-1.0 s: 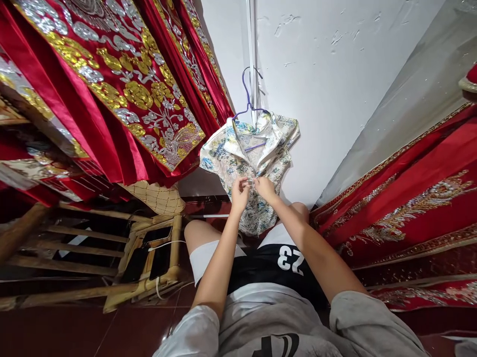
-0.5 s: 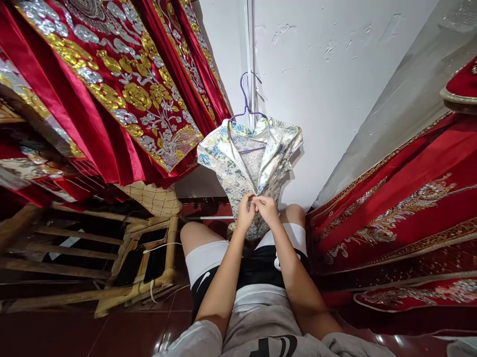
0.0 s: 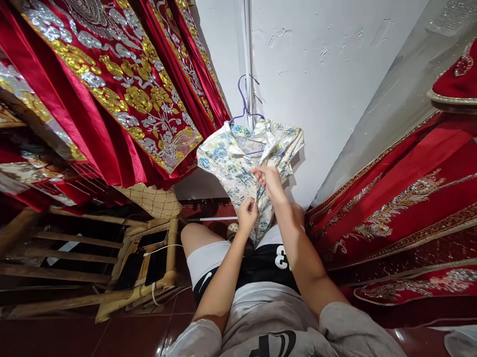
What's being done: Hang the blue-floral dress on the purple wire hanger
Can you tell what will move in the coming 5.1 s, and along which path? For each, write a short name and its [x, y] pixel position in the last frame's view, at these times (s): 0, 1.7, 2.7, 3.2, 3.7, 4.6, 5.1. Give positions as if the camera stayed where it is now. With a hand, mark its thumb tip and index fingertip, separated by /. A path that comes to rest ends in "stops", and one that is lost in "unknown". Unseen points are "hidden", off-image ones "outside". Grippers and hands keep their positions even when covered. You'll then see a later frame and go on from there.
blue-floral dress: [250, 173] [256, 197] [244, 199] [240, 202] [227, 201] [230, 191] [263, 174]
purple wire hanger: [247, 117] [247, 117] [247, 117] [258, 119] [255, 119] [254, 119] [266, 116]
right hand: [254, 164]/[253, 172] [263, 208]/[267, 210] [253, 164]/[251, 150] [257, 152]/[262, 160] [253, 154]/[259, 161] [265, 180]/[264, 179] [299, 117]/[308, 118]

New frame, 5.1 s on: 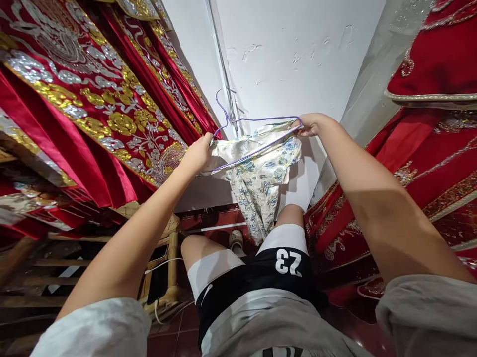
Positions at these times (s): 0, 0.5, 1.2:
left hand: [211, 149]/[217, 141] [209, 148]/[214, 137] [209, 161]/[203, 157]
right hand: [283, 120]/[292, 119] [287, 134]/[289, 129] [286, 139]/[285, 138]

